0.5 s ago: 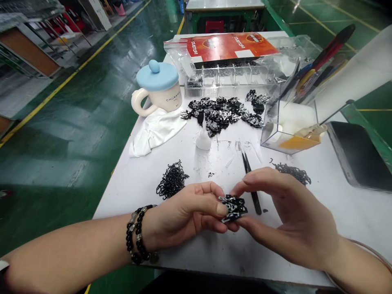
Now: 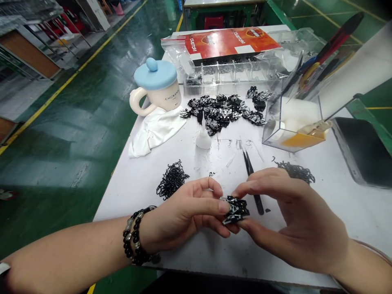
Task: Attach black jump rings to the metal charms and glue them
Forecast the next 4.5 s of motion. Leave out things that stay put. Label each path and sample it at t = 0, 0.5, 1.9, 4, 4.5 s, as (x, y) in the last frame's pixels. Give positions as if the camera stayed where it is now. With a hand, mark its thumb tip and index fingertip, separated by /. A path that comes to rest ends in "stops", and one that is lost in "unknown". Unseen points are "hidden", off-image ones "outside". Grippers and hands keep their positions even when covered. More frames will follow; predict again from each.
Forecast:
black and silver metal charm: (235, 210) (234, 216) (235, 211) (226, 215) (231, 213)
left hand: (231, 206)/(221, 196) (230, 213)/(203, 197) (231, 207)/(210, 199) (231, 216)/(197, 207) (230, 215)/(195, 210)
right hand: (247, 217)/(251, 194) (245, 220)/(243, 208) (247, 218)/(248, 199) (229, 223)/(229, 217) (243, 210)/(236, 210)

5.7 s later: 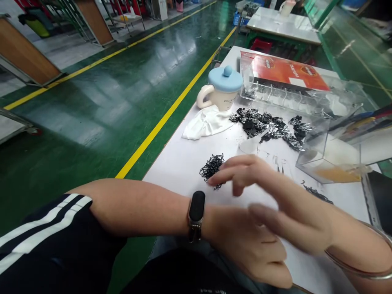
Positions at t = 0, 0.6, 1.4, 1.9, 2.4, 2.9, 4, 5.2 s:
black and silver metal charm: hidden hidden (287, 229) (292, 215) (292, 217) (290, 220) (296, 233) (312, 242)
black jump ring: hidden hidden hidden (300, 213) (299, 215) (298, 223) hidden hidden
left hand: (277, 242)/(262, 244) (282, 283)/(266, 272) (296, 256)/(284, 221) (298, 229)/(291, 205) (297, 230)/(292, 209) (297, 235)/(293, 213) (301, 253)/(304, 229) (311, 246)/(306, 225)
right hand: (247, 200)/(230, 199) (227, 181)/(227, 185) (293, 190)/(291, 185) (306, 217)/(316, 217) (307, 218)/(306, 217) (309, 224)/(309, 227) (315, 246)/(309, 242) (356, 221)/(349, 205)

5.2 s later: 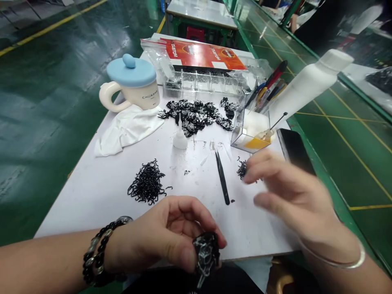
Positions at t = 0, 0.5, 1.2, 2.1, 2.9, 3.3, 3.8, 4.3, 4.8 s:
black and silver metal charm: (206, 255) (204, 248) (203, 234) (200, 215) (204, 204) (204, 207) (205, 206) (204, 203) (205, 206)
black jump ring: hidden hidden hidden (217, 200) (217, 211) (213, 211) (213, 211) (212, 210) hidden
left hand: (196, 269)/(211, 227) (192, 273)/(208, 224) (197, 248)/(209, 215) (195, 219)/(208, 198) (203, 211)/(205, 191) (204, 214)/(206, 195) (205, 208)/(207, 194) (204, 204)/(208, 193) (204, 204)/(210, 195)
right hand: (252, 201)/(246, 185) (242, 158)/(243, 159) (240, 159)/(238, 159) (220, 200)/(220, 199) (227, 205)/(223, 206) (220, 208)/(215, 210) (216, 206)/(216, 209) (218, 208)/(212, 205) (217, 212)/(210, 212)

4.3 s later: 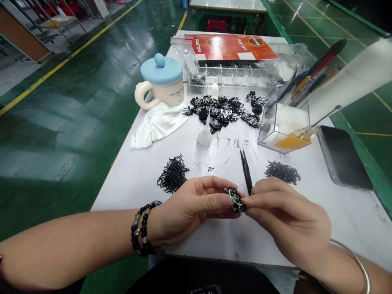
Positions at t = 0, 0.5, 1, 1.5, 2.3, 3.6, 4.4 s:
black and silver metal charm: (235, 200) (236, 204) (238, 203) (240, 205) (229, 208) stops
small white glue bottle: (205, 136) (205, 136) (205, 136) (205, 136) (205, 136) (285, 126) (285, 182)
left hand: (236, 201)/(238, 191) (236, 201)/(240, 194) (234, 200)/(238, 188) (229, 229)/(247, 188) (231, 215)/(232, 206) (233, 207)/(226, 202) (235, 208)/(227, 202)
right hand: (248, 207)/(245, 204) (248, 211)/(244, 211) (244, 212)/(241, 191) (243, 215)/(241, 198) (239, 203)/(232, 200) (295, 118)/(288, 128) (278, 183)/(283, 185)

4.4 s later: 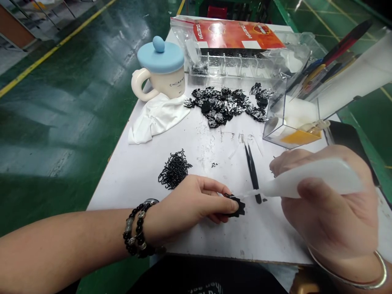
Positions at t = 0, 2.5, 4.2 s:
thin dark metal rod: (332, 115) hidden (281, 174)
small white glue bottle: (312, 180) hidden (213, 132)

